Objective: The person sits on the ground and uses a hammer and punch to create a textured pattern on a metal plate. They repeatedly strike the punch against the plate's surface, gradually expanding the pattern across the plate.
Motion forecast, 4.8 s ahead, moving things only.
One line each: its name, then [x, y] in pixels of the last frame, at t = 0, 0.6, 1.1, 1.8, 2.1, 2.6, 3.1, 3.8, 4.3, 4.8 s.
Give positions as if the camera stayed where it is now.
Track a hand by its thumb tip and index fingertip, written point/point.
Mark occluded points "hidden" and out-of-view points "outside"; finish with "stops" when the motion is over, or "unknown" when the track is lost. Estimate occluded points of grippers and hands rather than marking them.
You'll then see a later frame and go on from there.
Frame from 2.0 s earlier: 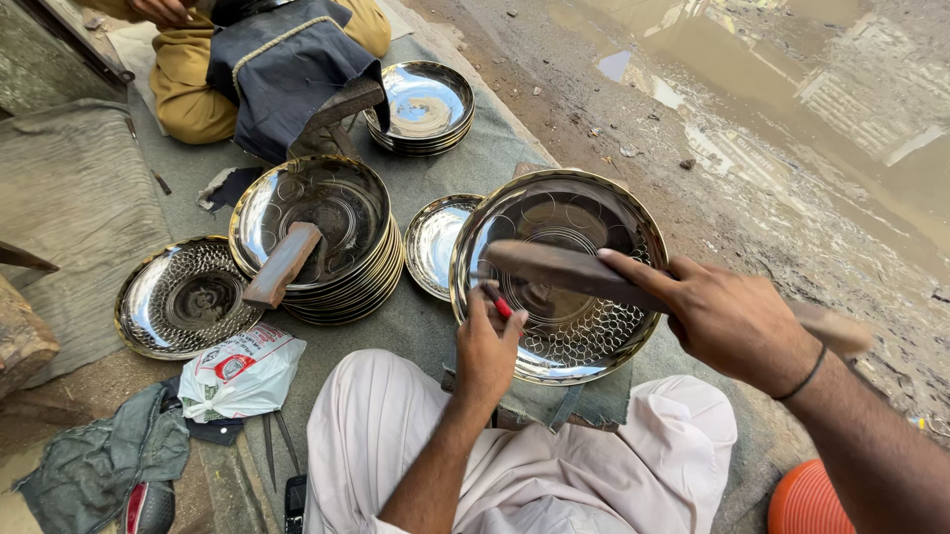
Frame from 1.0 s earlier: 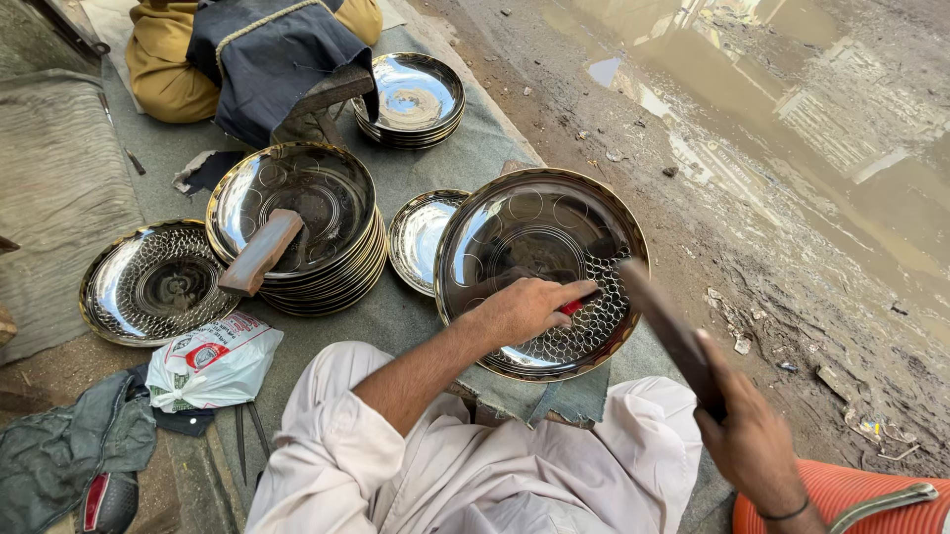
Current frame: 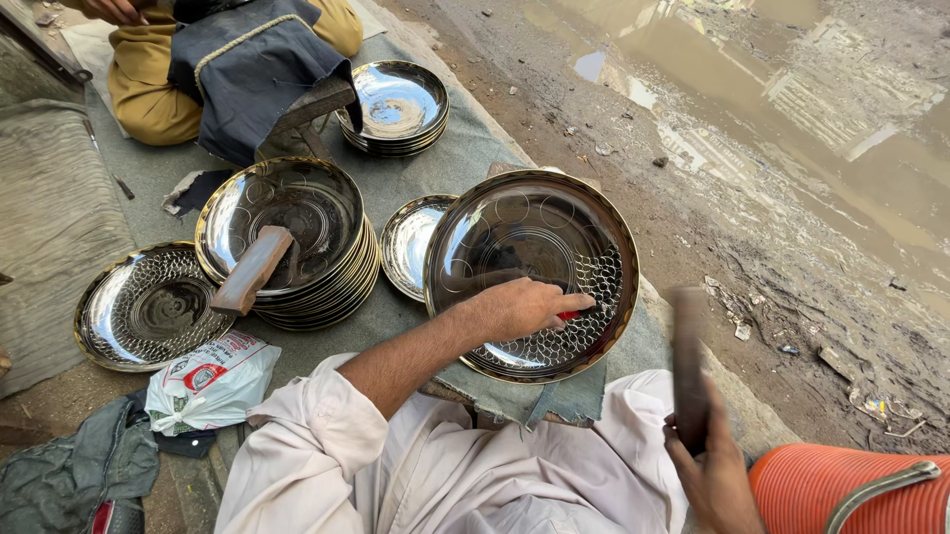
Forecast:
long dark wooden mallet stick: [690, 389] [682, 276] [650, 264] [661, 424] [672, 415] [681, 392] [690, 413] [656, 245] [571, 252] [660, 315]
red-handled metal punch: [574, 313] [518, 294] [510, 299] [577, 339] [573, 305] [574, 308] [573, 316] [526, 284] [505, 294] [542, 293]
left hand: [563, 330]/[589, 301] [534, 300]/[521, 280] [527, 306]/[505, 285] [557, 353]/[600, 340] [570, 330]/[593, 289] [567, 323]/[599, 295] [556, 334]/[595, 307] [536, 300]/[525, 262] [521, 305]/[502, 281] [546, 311]/[550, 271]
right hand: [665, 439]/[703, 373] [662, 278]/[604, 239] [640, 279]/[584, 232] [652, 470]/[691, 414] [654, 465]/[699, 410] [668, 446]/[704, 383] [657, 436]/[707, 387] [657, 299]/[660, 213] [596, 265]/[539, 235] [669, 354]/[671, 271]

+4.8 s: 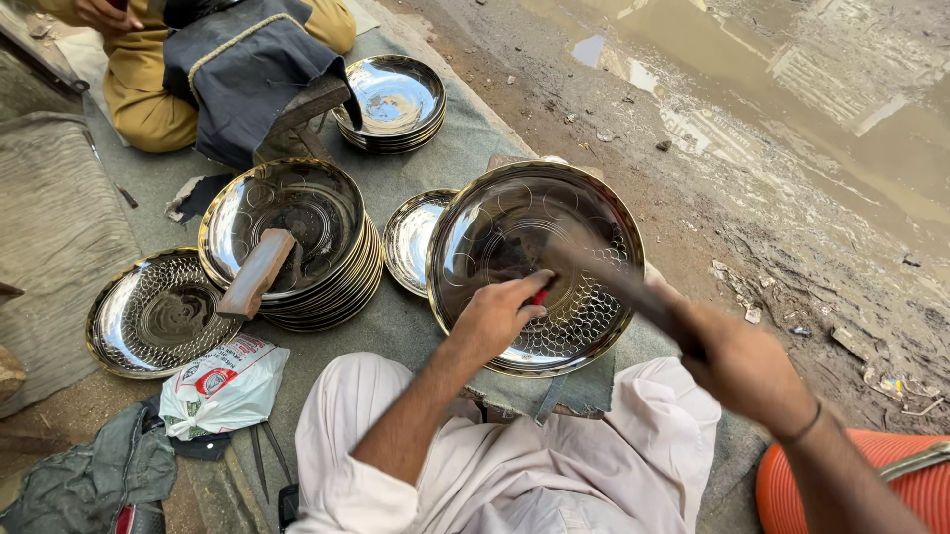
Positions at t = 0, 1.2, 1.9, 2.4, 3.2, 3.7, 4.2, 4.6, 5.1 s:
long dark wooden mallet stick: [661, 311] [671, 360] [593, 258] [649, 362] [697, 378] [626, 276] [639, 275] [659, 365] [685, 392]
red-handled metal punch: [540, 294] [551, 309] [488, 301] [543, 317] [545, 308] [511, 301] [497, 309] [547, 323] [530, 299]
left hand: [545, 312]/[547, 270] [545, 327]/[564, 292] [509, 310]/[487, 289] [544, 339]/[563, 297] [538, 327]/[554, 287] [524, 315]/[507, 276] [514, 321]/[494, 291] [540, 344]/[559, 304] [535, 320]/[535, 275]
right hand: [672, 351]/[670, 266] [677, 403]/[686, 340] [598, 272]/[534, 230] [658, 399]/[670, 323] [663, 405]/[704, 347] [632, 290]/[602, 227] [624, 287]/[570, 242] [663, 420]/[675, 344] [661, 435]/[708, 387]

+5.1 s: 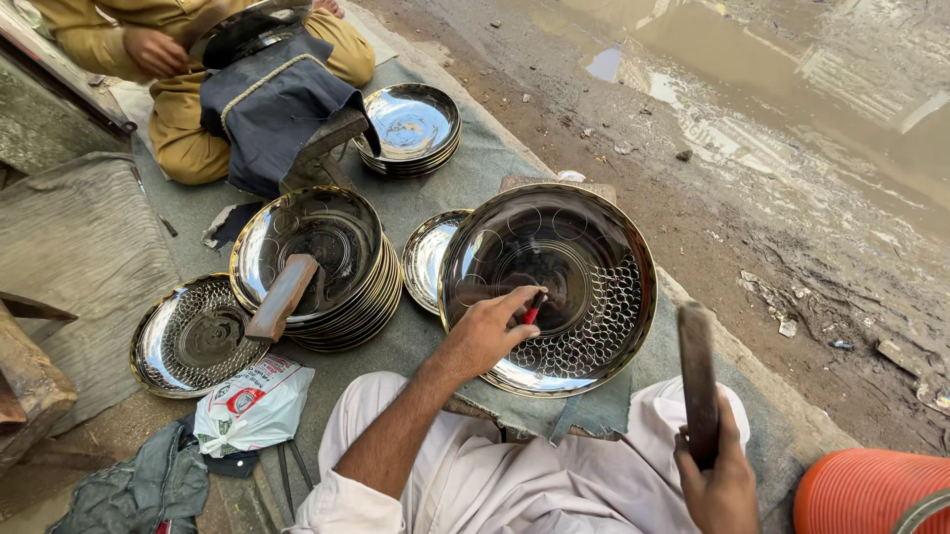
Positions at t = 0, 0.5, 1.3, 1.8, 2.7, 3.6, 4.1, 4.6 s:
long dark wooden mallet stick: [701, 403] [676, 328] [629, 250] [622, 277] [674, 371] [648, 292] [722, 423] [711, 413]
red-handled metal punch: [533, 311] [535, 317] [488, 324] [521, 322] [514, 326] [522, 311] [606, 361] [590, 338]
large gold-rimmed steel plate with partial pattern: [548, 289] [548, 289] [548, 289] [548, 289] [548, 289] [559, 286] [567, 280] [567, 280]
left hand: [538, 332]/[538, 288] [540, 336]/[537, 292] [507, 330]/[480, 312] [535, 342]/[515, 303] [530, 343]/[511, 304] [536, 326]/[525, 289] [594, 375]/[629, 350] [588, 357]/[609, 316]
right hand: [677, 449]/[725, 398] [687, 364]/[663, 304] [610, 259]/[548, 232] [655, 302]/[605, 247] [671, 421]/[700, 356] [636, 350]/[675, 293] [696, 463]/[740, 416] [697, 464]/[731, 399]

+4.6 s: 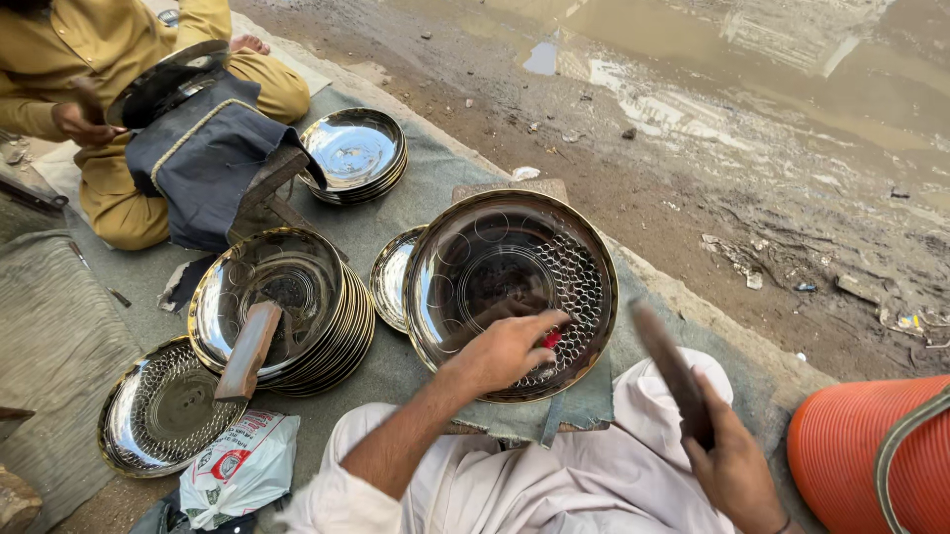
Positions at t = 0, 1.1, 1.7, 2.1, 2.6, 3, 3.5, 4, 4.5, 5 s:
long dark wooden mallet stick: [683, 389] [680, 420] [726, 426] [700, 392] [690, 278] [584, 231] [693, 375] [738, 416] [684, 340] [580, 235]
red-handled metal punch: [552, 338] [572, 362] [583, 360] [572, 349] [516, 324] [517, 321] [566, 344] [584, 348] [561, 333] [502, 326]
left hand: [554, 356]/[568, 313] [561, 379]/[589, 347] [569, 376]/[602, 350] [565, 368]/[590, 331] [533, 335]/[511, 306] [534, 337]/[514, 303] [568, 366]/[582, 324] [572, 366]/[603, 336] [562, 352]/[569, 311] [522, 336]/[497, 310]
right hand: [677, 441]/[698, 373] [692, 473]/[709, 400] [701, 465]/[751, 410] [686, 442]/[716, 375] [677, 285]/[619, 246] [633, 272]/[584, 226] [697, 429]/[699, 344] [702, 444]/[751, 391] [701, 384]/[700, 316] [616, 262]/[556, 205]

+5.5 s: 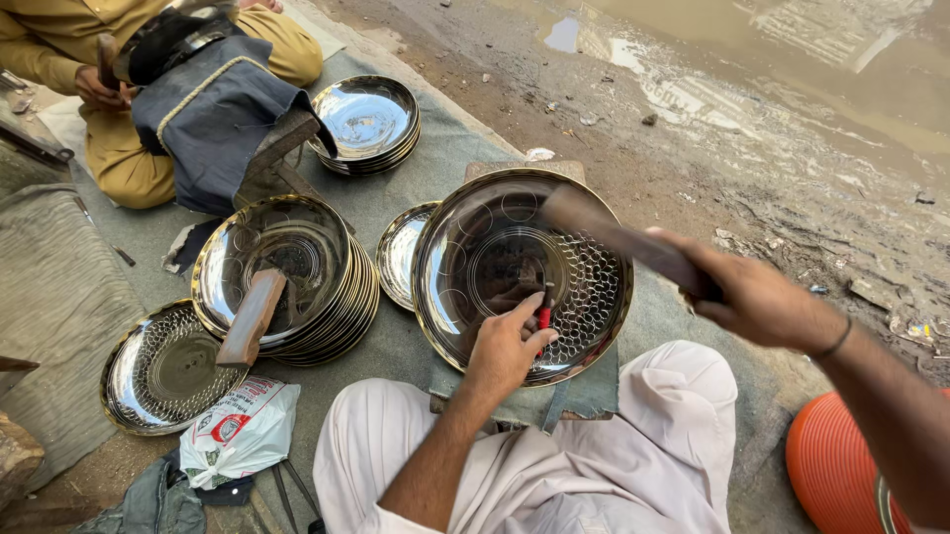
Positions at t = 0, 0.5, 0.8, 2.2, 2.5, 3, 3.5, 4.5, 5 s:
long dark wooden mallet stick: [653, 255] [732, 389] [721, 385] [730, 283] [713, 350] [702, 361] [663, 241] [662, 227] [734, 359]
red-handled metal punch: [545, 311] [590, 331] [585, 337] [536, 307] [564, 313] [571, 322] [503, 308] [503, 306] [558, 308]
left hand: [556, 334]/[542, 293] [580, 349]/[609, 318] [575, 350]/[604, 324] [553, 325]/[534, 288] [564, 332]/[579, 284] [568, 336]/[593, 304] [520, 321]/[496, 289] [521, 317]/[502, 288] [556, 327]/[575, 283]
right hand: [690, 308]/[651, 240] [706, 432]/[753, 372] [695, 436]/[715, 380] [707, 302]/[656, 254] [714, 405]/[718, 331] [693, 400]/[723, 341] [636, 244]/[568, 220] [632, 234]/[570, 213] [701, 386]/[732, 330]

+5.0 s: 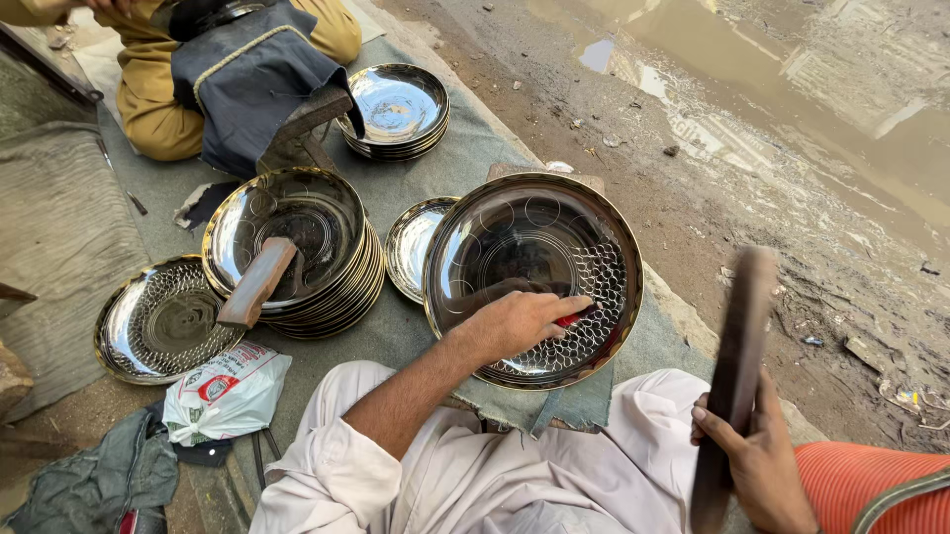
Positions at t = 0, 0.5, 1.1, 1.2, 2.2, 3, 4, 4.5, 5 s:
long dark wooden mallet stick: [732, 393] [675, 271] [633, 264] [627, 254] [707, 379] [680, 391] [658, 390] [706, 391] [684, 289]
red-handled metal punch: [568, 319] [531, 311] [503, 324] [509, 321] [565, 330] [529, 295] [561, 320] [591, 309] [569, 296]
left hand: [565, 337]/[589, 297] [538, 329]/[533, 290] [526, 327]/[501, 311] [530, 328]/[510, 308] [564, 344]/[591, 310] [538, 313]/[530, 268] [557, 338]/[580, 305] [590, 324]/[614, 288] [577, 310]/[573, 268]
right hand: [698, 415]/[732, 364] [695, 327]/[665, 266] [621, 277]/[541, 244] [621, 271]/[548, 219] [682, 422]/[718, 376] [657, 393]/[675, 354] [665, 429]/[693, 360] [686, 446]/[728, 389] [710, 347]/[687, 270]

